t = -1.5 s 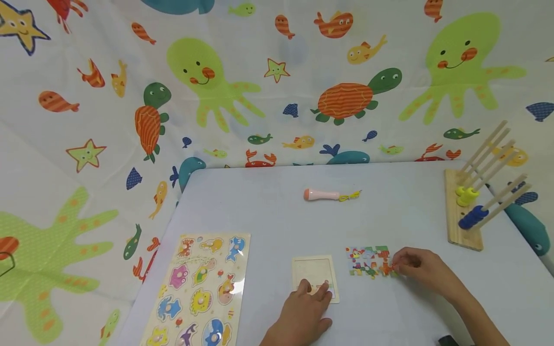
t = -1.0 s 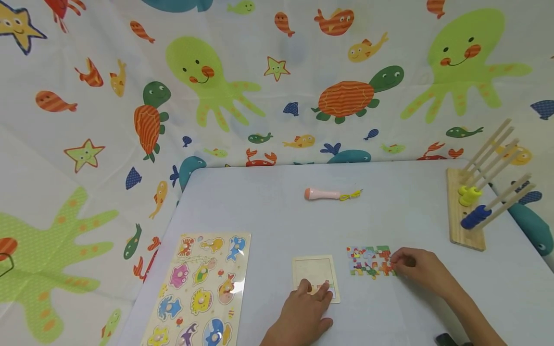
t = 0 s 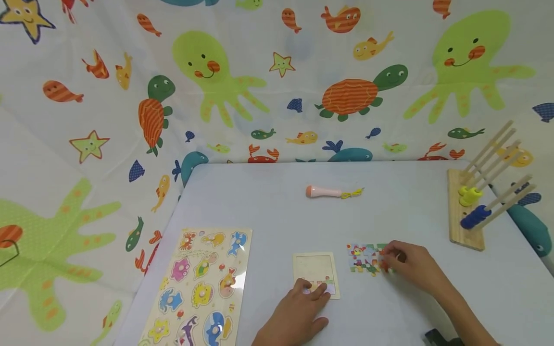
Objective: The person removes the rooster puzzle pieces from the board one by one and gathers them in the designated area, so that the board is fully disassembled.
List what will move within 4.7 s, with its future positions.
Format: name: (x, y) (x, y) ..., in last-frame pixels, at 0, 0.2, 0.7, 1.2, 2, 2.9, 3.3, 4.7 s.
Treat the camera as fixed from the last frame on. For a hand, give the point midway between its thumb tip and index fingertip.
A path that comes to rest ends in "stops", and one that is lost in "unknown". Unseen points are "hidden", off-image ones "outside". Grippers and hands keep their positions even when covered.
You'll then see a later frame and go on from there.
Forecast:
purple and yellow corner jigsaw piece: hidden hidden (303, 288) (303, 288) (303, 288) (306, 286) (340, 276) (357, 282)
right hand: (377, 259) (344, 268) (306, 286) (304, 288) (305, 287) (307, 286) (343, 276) (360, 282)

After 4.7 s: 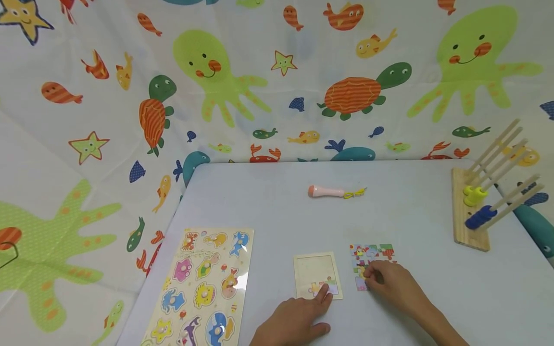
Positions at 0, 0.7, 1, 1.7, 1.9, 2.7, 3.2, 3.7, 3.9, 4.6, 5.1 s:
yellow and purple edge jigsaw piece: (315, 287) (315, 287) (315, 287) (315, 287) (315, 287) (319, 290) (326, 280) (371, 278) (377, 282) stops
right hand: (364, 282) (347, 276) (323, 283) (318, 285) (317, 287) (319, 288) (329, 277) (374, 277) (380, 281) stops

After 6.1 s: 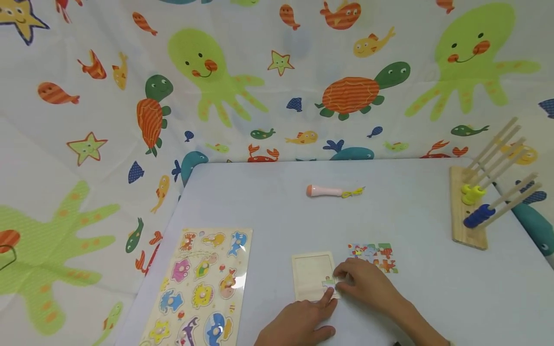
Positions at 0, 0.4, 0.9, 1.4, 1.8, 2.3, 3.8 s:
purple and green corner jigsaw piece: (329, 284) (329, 284) (328, 288) (329, 287) (328, 287) (389, 279) (390, 283)
left hand: (331, 320) (332, 317) (313, 289) (310, 281) stops
right hand: (333, 283) (331, 287) (330, 287) (330, 288) (331, 285) (389, 277) (396, 282)

